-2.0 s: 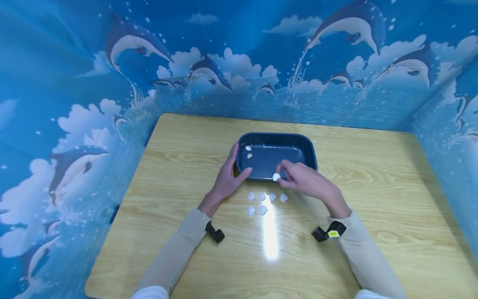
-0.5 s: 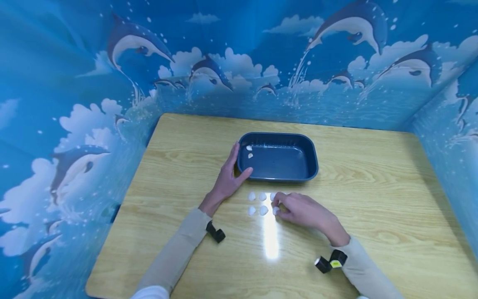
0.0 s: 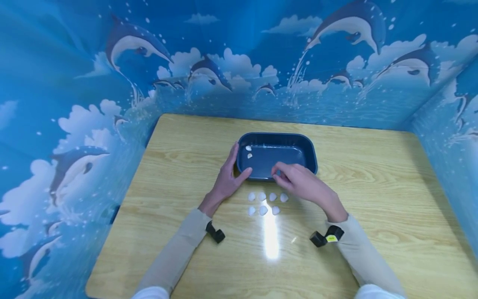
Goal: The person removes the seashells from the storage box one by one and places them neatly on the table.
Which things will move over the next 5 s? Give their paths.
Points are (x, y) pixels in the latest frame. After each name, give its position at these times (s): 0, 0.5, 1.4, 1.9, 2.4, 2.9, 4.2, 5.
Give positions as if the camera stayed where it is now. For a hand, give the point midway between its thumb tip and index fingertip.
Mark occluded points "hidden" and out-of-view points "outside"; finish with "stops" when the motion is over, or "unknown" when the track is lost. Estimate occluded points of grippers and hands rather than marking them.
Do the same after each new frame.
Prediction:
small cream seashell: (249, 156) (249, 156) (249, 156) (249, 156) (251, 159) (252, 162) (255, 165) (257, 167)
right hand: (272, 177) (263, 164) (248, 149) (248, 154) (245, 156) (252, 162) (253, 166) (258, 166)

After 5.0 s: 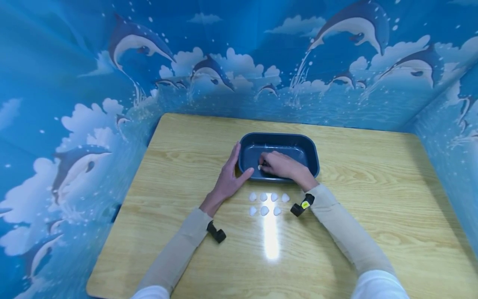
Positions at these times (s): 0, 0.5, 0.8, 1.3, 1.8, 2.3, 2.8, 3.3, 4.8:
small cream seashell: (259, 167) (259, 167) (261, 166) (269, 165) (282, 169) (290, 191) (296, 198) stops
right hand: (259, 167) (259, 166) (261, 165) (269, 165) (282, 169) (292, 191) (298, 198) (295, 195) (266, 163)

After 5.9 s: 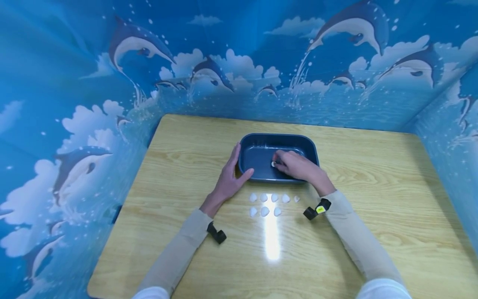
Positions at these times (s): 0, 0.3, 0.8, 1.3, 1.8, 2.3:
white seashell with dark spot: (273, 164) (278, 164) (288, 164) (298, 175) (305, 191) (306, 198)
right hand: (273, 164) (278, 164) (288, 166) (298, 177) (305, 192) (307, 199)

